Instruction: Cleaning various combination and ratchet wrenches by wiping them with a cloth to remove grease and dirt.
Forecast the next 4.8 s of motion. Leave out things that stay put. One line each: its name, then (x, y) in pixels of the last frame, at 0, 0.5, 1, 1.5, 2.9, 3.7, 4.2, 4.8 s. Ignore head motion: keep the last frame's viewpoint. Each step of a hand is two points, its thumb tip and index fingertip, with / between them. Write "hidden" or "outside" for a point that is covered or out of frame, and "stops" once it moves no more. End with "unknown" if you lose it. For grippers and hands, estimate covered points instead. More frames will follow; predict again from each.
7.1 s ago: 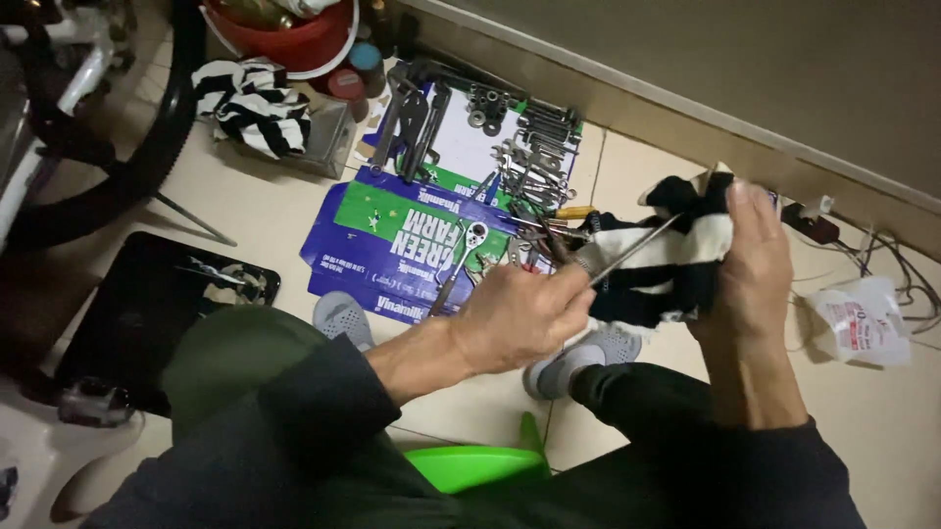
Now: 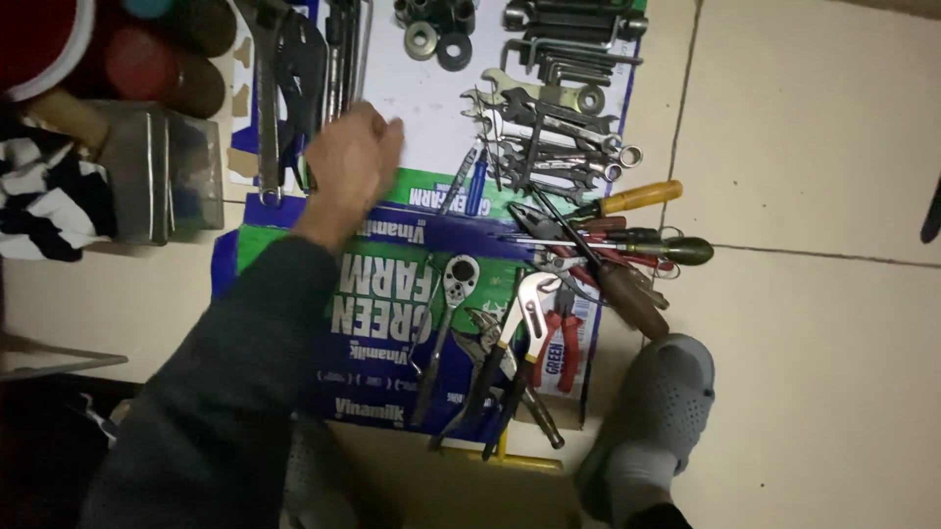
black and white striped cloth: hidden hidden (867, 510) outside hidden hidden hidden hidden
long steel wrench: (360, 62) outside stops
offset ring wrench: (429, 312) (419, 297) (420, 308) outside outside hidden hidden hidden
left hand: (400, 128)/(387, 143) (422, 303)/(412, 293) (420, 324)/(412, 325) outside unknown

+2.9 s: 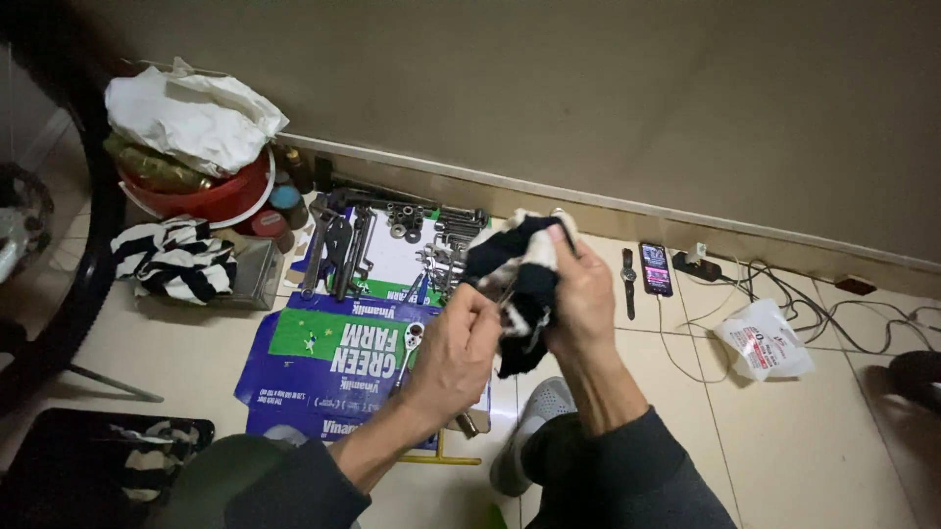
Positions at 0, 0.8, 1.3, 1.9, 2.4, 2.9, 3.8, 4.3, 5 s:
black and white striped cloth: (522, 282) (494, 246) (506, 232) (502, 237) (479, 265) (515, 229) (560, 223) (530, 307) (532, 286)
offset ring wrench: (503, 298) (483, 256) (484, 252) (483, 247) (480, 229) (503, 241) (487, 245) (448, 256) (466, 264)
left hand: (489, 313)/(495, 324) (461, 268)/(468, 282) (464, 260)/(476, 274) (464, 260)/(474, 276) (453, 251)/(459, 253) (484, 259)/(494, 280) (457, 265)/(466, 294) (403, 246)/(411, 270) (424, 263)/(431, 280)
right hand: (551, 221)/(537, 235) (509, 191)/(501, 202) (522, 176)/(517, 199) (525, 175)/(514, 187) (468, 233)/(469, 238) (540, 180)/(525, 186) (584, 180)/(569, 171) (517, 244)/(505, 237) (535, 224)/(523, 226)

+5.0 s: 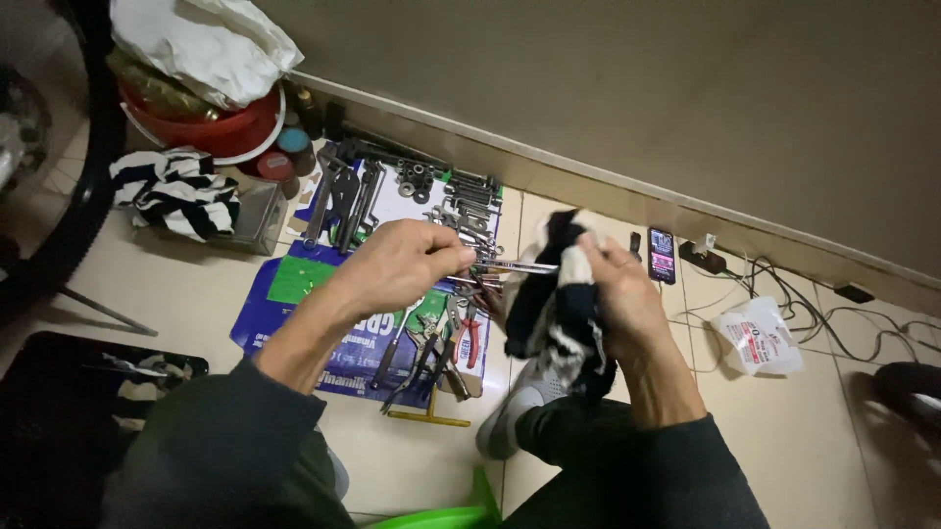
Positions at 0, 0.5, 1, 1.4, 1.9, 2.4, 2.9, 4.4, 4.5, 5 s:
black and white striped cloth: (562, 301) (544, 276) (583, 254) (526, 250) (539, 255) (564, 258) (552, 260) (521, 280) (507, 310) (514, 299)
offset ring wrench: (503, 266) (506, 255) (534, 254) (535, 235) (527, 238) (542, 247) (532, 250) (527, 237) (499, 246) (468, 244)
left hand: (463, 257)/(465, 276) (482, 249)/(474, 267) (496, 266)/(498, 298) (496, 254)/(512, 267) (502, 259)/(502, 290) (512, 266)/(508, 290) (509, 265)/(498, 288) (500, 227)/(488, 222) (521, 254)/(499, 239) (454, 196)/(448, 234)
right hand: (578, 240)/(563, 241) (573, 212)/(559, 220) (617, 212)/(604, 210) (526, 240)/(517, 237) (562, 213)/(553, 226) (585, 186)/(561, 214) (598, 181)/(572, 208) (502, 256)/(503, 249) (489, 280)/(496, 275) (494, 297)/(494, 288)

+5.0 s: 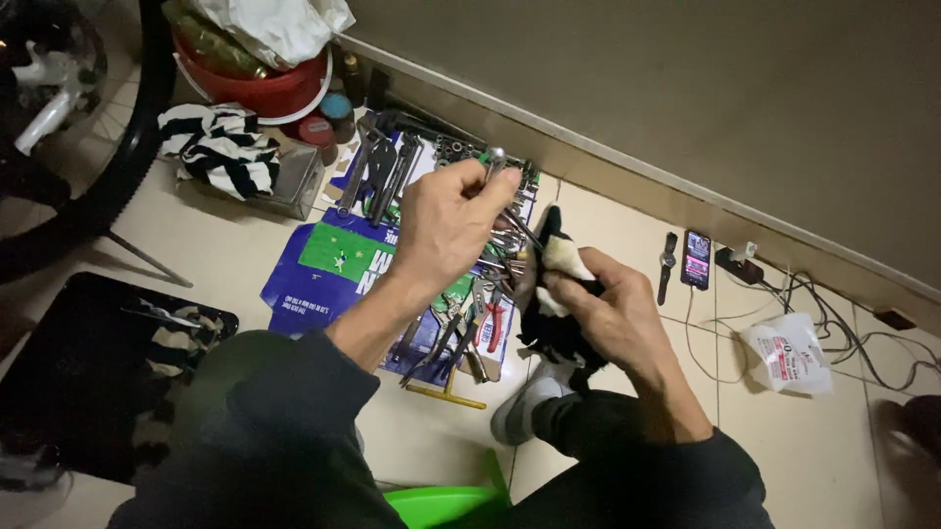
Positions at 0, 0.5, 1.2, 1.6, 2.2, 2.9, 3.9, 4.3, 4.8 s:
black and white striped cloth: (559, 287) (599, 282) (611, 264) (611, 271) (656, 252) (627, 256) (598, 240) (657, 236) (566, 267)
offset ring wrench: (520, 225) (538, 271) (559, 267) (566, 269) (566, 242) (579, 265) (544, 231) (550, 228) (546, 240)
left hand: (516, 173)/(503, 213) (533, 279)/(512, 282) (548, 288)/(538, 313) (550, 288)/(548, 312) (546, 270)/(552, 275) (564, 277)/(555, 300) (488, 168)/(562, 231) (497, 169)/(567, 234) (550, 183)/(542, 266)
right hand: (539, 283)/(539, 274) (584, 278)/(584, 262) (616, 220)/(607, 228) (614, 247)/(623, 233) (747, 198)/(693, 190) (665, 213)/(653, 216) (593, 248)/(600, 259) (707, 198)/(712, 176) (578, 266)/(567, 244)

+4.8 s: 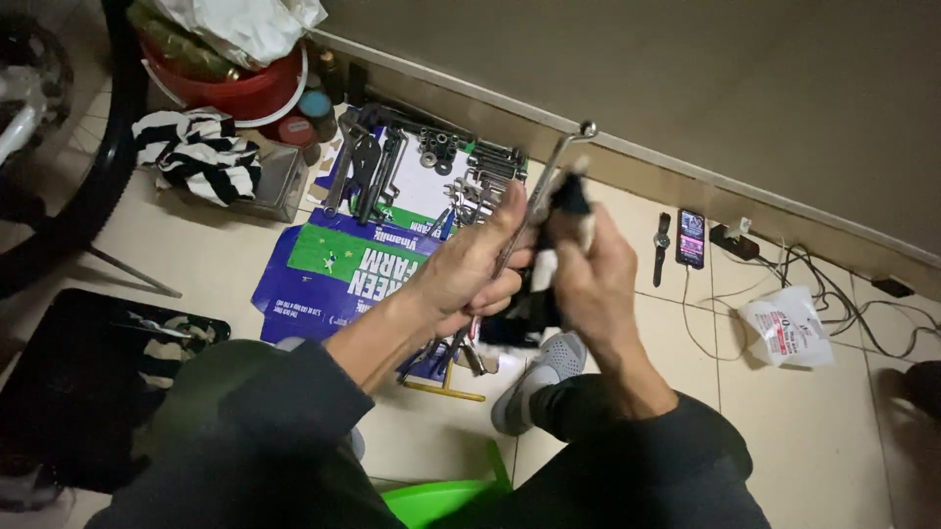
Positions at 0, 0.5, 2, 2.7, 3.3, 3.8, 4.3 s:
black and white striped cloth: (550, 257) (609, 225) (630, 265) (615, 254) (574, 289) (587, 263) (590, 266)
offset ring wrench: (520, 232) (523, 199) (560, 252) (574, 267) (512, 208) (503, 188) (531, 245)
left hand: (520, 173)/(520, 259) (510, 186)/(554, 226) (526, 252)/(528, 280) (543, 284)/(545, 311) (500, 194)/(501, 159) (505, 201)/(511, 243) (522, 255)/(515, 281)
right hand: (563, 256)/(550, 234) (688, 170)/(635, 151) (633, 204)/(630, 212) (638, 196)/(626, 211) (576, 218)/(567, 243) (611, 177)/(582, 197) (565, 261)/(576, 247)

